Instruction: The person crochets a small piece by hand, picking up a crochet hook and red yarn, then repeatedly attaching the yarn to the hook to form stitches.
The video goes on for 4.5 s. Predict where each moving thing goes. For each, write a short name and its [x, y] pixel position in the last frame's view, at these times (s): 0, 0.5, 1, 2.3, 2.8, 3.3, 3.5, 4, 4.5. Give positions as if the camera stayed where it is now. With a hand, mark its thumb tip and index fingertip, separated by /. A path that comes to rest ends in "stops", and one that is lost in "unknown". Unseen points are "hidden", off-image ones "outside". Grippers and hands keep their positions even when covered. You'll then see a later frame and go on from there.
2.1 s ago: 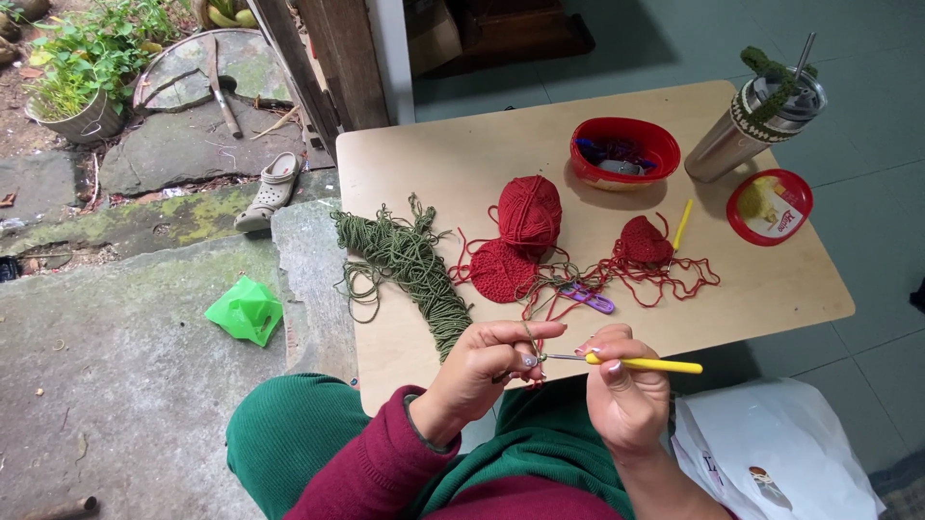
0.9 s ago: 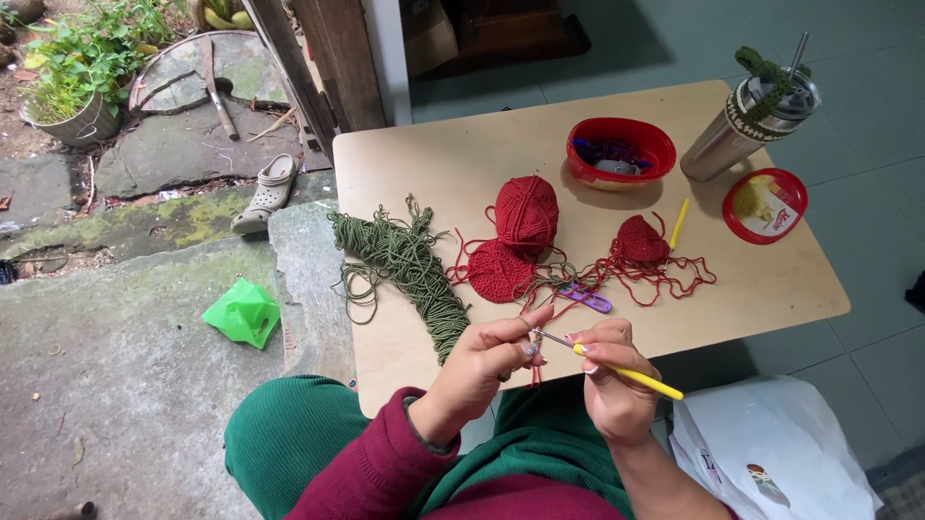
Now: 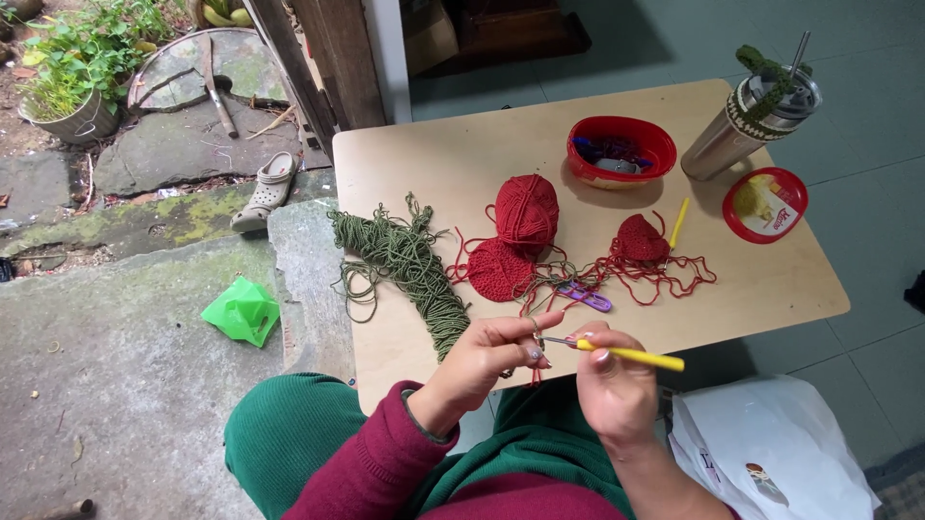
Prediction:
yellow-handled crochet hook: [616, 351] [612, 370] [582, 396] [612, 379] [625, 369] [629, 355] [624, 364] [616, 370] [626, 357]
left hand: [533, 358]/[558, 323] [547, 360]/[565, 335] [547, 350]/[553, 346] [542, 353]/[551, 313] [534, 353]/[551, 321] [531, 344]/[548, 314] [540, 349]/[551, 308] [544, 352]/[551, 303] [517, 354]/[535, 348]
right hand: [597, 351]/[590, 341] [590, 368]/[580, 361] [573, 372]/[549, 372] [587, 373]/[590, 368] [600, 370]/[595, 361] [614, 352]/[601, 345] [608, 361]/[597, 352] [592, 365]/[591, 357] [615, 362]/[607, 355]

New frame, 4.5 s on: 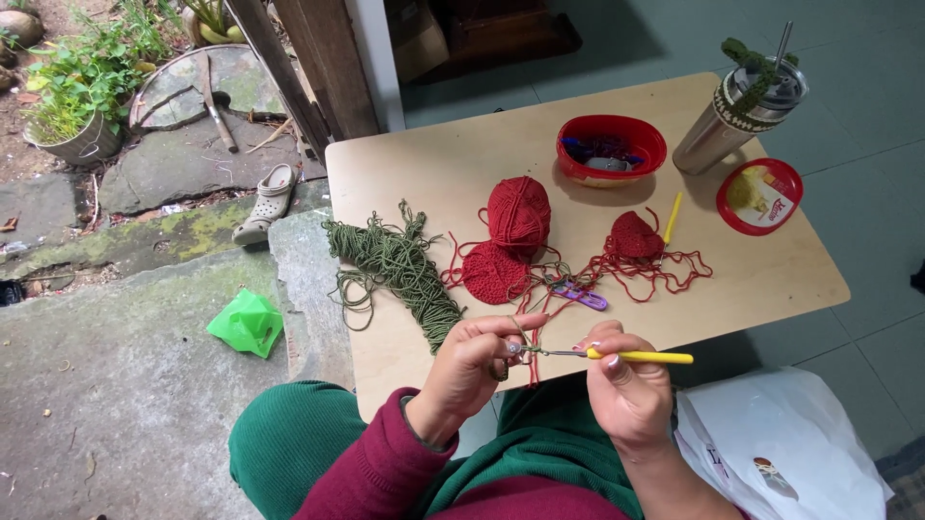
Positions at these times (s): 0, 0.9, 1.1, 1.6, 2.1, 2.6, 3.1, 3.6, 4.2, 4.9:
yellow-handled crochet hook: [616, 355] [620, 364] [622, 352] [583, 398] [613, 385] [616, 377] [626, 366] [633, 365] [591, 366] [648, 317]
green crocheted yarn chain: [526, 350] [529, 348] [530, 350] [553, 358] [559, 367] [560, 364] [541, 352] [534, 355] [553, 354] [565, 327]
left hand: [509, 356]/[527, 349] [511, 359]/[544, 317] [507, 359]/[542, 323] [544, 366]/[560, 321] [555, 384]/[545, 293] [552, 380]/[550, 298] [528, 368]/[550, 311] [515, 361]/[546, 318] [552, 369]/[560, 328] [533, 354]/[534, 343]
right hand: [606, 360]/[597, 354] [595, 364]/[592, 357] [606, 358]/[600, 351] [557, 368]/[554, 366] [592, 377]/[590, 376] [593, 378]/[585, 378] [602, 367]/[600, 357] [608, 366]/[602, 360] [579, 358]/[573, 349] [637, 313]/[633, 304]

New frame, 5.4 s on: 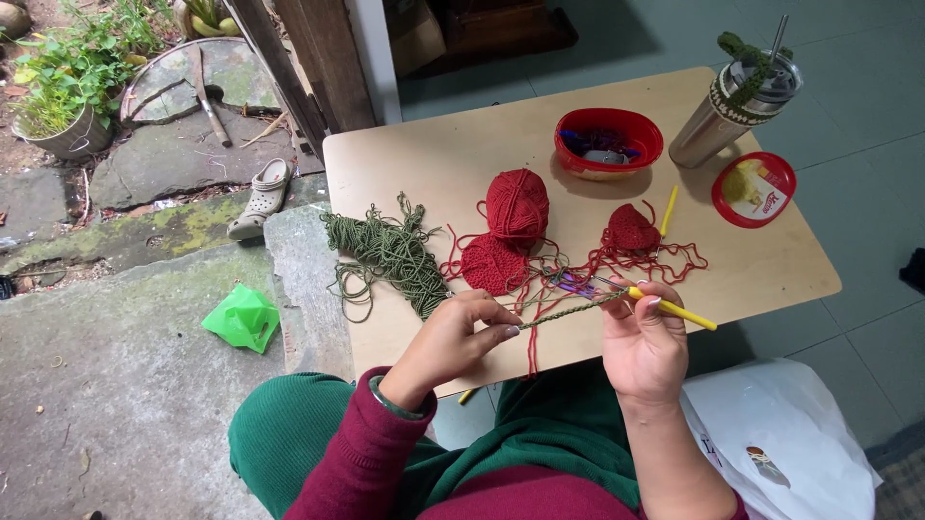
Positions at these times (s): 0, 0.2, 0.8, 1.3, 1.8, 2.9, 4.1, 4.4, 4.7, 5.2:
yellow-handled crochet hook: [658, 302] [656, 301] [623, 309] [592, 320] [572, 317] [575, 314] [593, 313] [595, 315] [582, 321] [580, 331]
green crocheted yarn chain: [562, 313] [560, 313] [556, 341] [537, 347] [528, 352] [526, 347] [538, 337] [540, 329] [538, 321] [529, 326]
left hand: [514, 332]/[519, 324] [513, 330]/[518, 322] [511, 324]/[519, 282] [514, 309]/[520, 278] [518, 320]/[523, 290] [516, 316]/[517, 275] [520, 322]/[509, 316] [513, 321]/[538, 313] [548, 338]/[548, 293] [540, 342]/[536, 292]
right hand: [654, 299]/[647, 289] [653, 297]/[644, 287] [623, 306]/[611, 298] [585, 320]/[574, 311] [564, 318]/[551, 316] [566, 316]/[556, 311] [582, 314]/[571, 303] [583, 313]/[571, 302] [572, 317]/[560, 306] [566, 327]/[556, 313]

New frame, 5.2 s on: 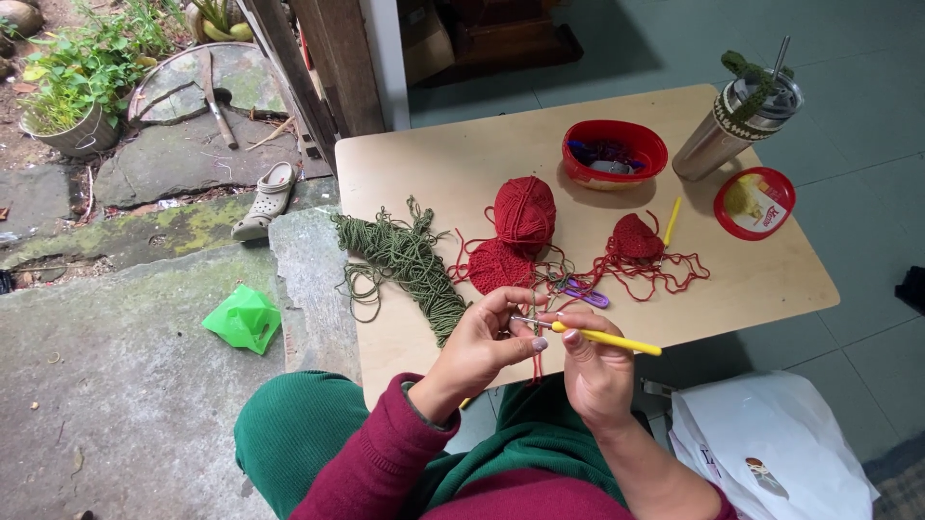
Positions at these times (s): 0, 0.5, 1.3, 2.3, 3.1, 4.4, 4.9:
yellow-handled crochet hook: [587, 334] [593, 370] [611, 370] [588, 389] [630, 348] [622, 350] [619, 371]
green crocheted yarn chain: [536, 328] [541, 331] [533, 334] [559, 339] [525, 341] [537, 345] [557, 353]
left hand: [547, 345]/[544, 295] [545, 343]/[550, 300] [531, 343]/[544, 305] [550, 349]/[558, 318] [520, 343]/[538, 328] [528, 347]/[551, 304] [550, 364]/[560, 299]
right hand: [572, 330]/[563, 316] [558, 348]/[554, 338] [588, 365]/[584, 359] [567, 367]/[560, 356] [614, 350]/[604, 342] [612, 353]/[606, 343] [599, 365]/[587, 372]

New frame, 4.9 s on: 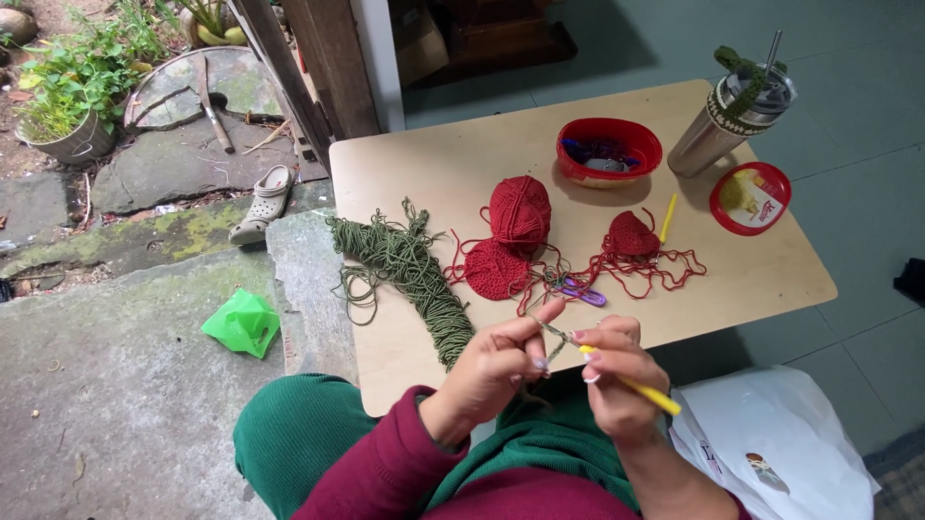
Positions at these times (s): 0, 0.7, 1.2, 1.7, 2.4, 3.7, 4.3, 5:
yellow-handled crochet hook: [616, 370] [619, 342] [605, 348] [635, 310] [683, 303] [587, 317] [584, 324] [579, 334]
green crocheted yarn chain: [554, 352] [537, 342] [551, 358] [569, 331] [561, 302] [518, 324] stops
left hand: [547, 364]/[556, 299] [523, 351]/[549, 299] [552, 383]/[539, 276] [548, 357]/[556, 329] [511, 316]/[508, 311] [506, 307]/[501, 265] [502, 305]/[500, 269] [505, 309]/[505, 278]
right hand: [595, 364]/[583, 371] [610, 343]/[606, 332] [586, 353]/[576, 344] [640, 313]/[630, 305] [689, 298]/[680, 290] [573, 311]/[564, 306] unknown

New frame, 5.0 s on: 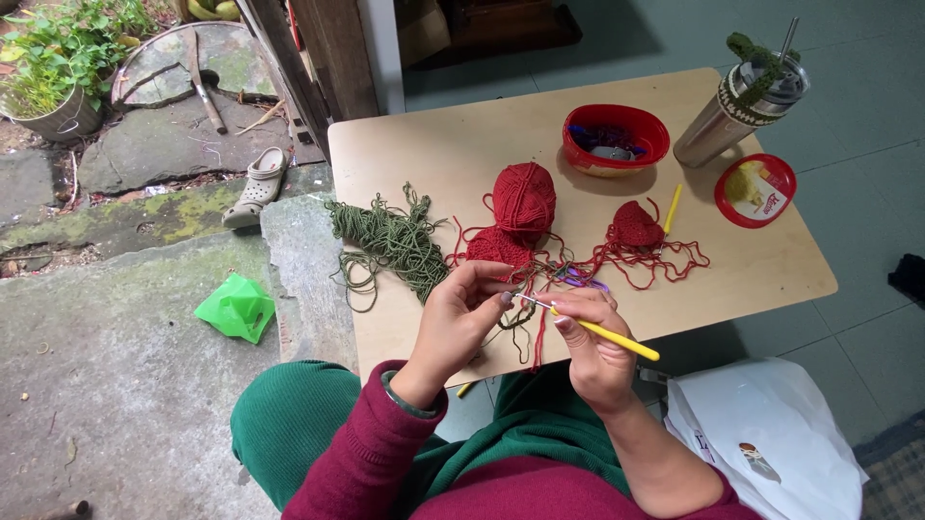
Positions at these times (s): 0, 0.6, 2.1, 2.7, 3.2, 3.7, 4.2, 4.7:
yellow-handled crochet hook: [587, 325] [597, 335] [595, 368] [581, 379] [582, 382] [600, 364] [613, 329] [610, 332]
green crocheted yarn chain: [517, 313] [519, 323] [528, 325] [529, 328] [528, 339] [545, 351] [551, 329] [552, 341]
left hand: [510, 298]/[510, 267] [516, 299]/[513, 267] [524, 313]/[525, 297] [520, 316]/[534, 308] [529, 320]/[528, 281] [543, 346]/[542, 294] [524, 315]/[540, 297] [550, 335]/[547, 275]
right hand: [558, 314]/[550, 311] [569, 322]/[559, 317] [562, 348]/[562, 340] [556, 350]/[547, 348] [571, 358]/[553, 354] [565, 350]/[561, 352] [595, 320]/[587, 314] [593, 326]/[586, 319]

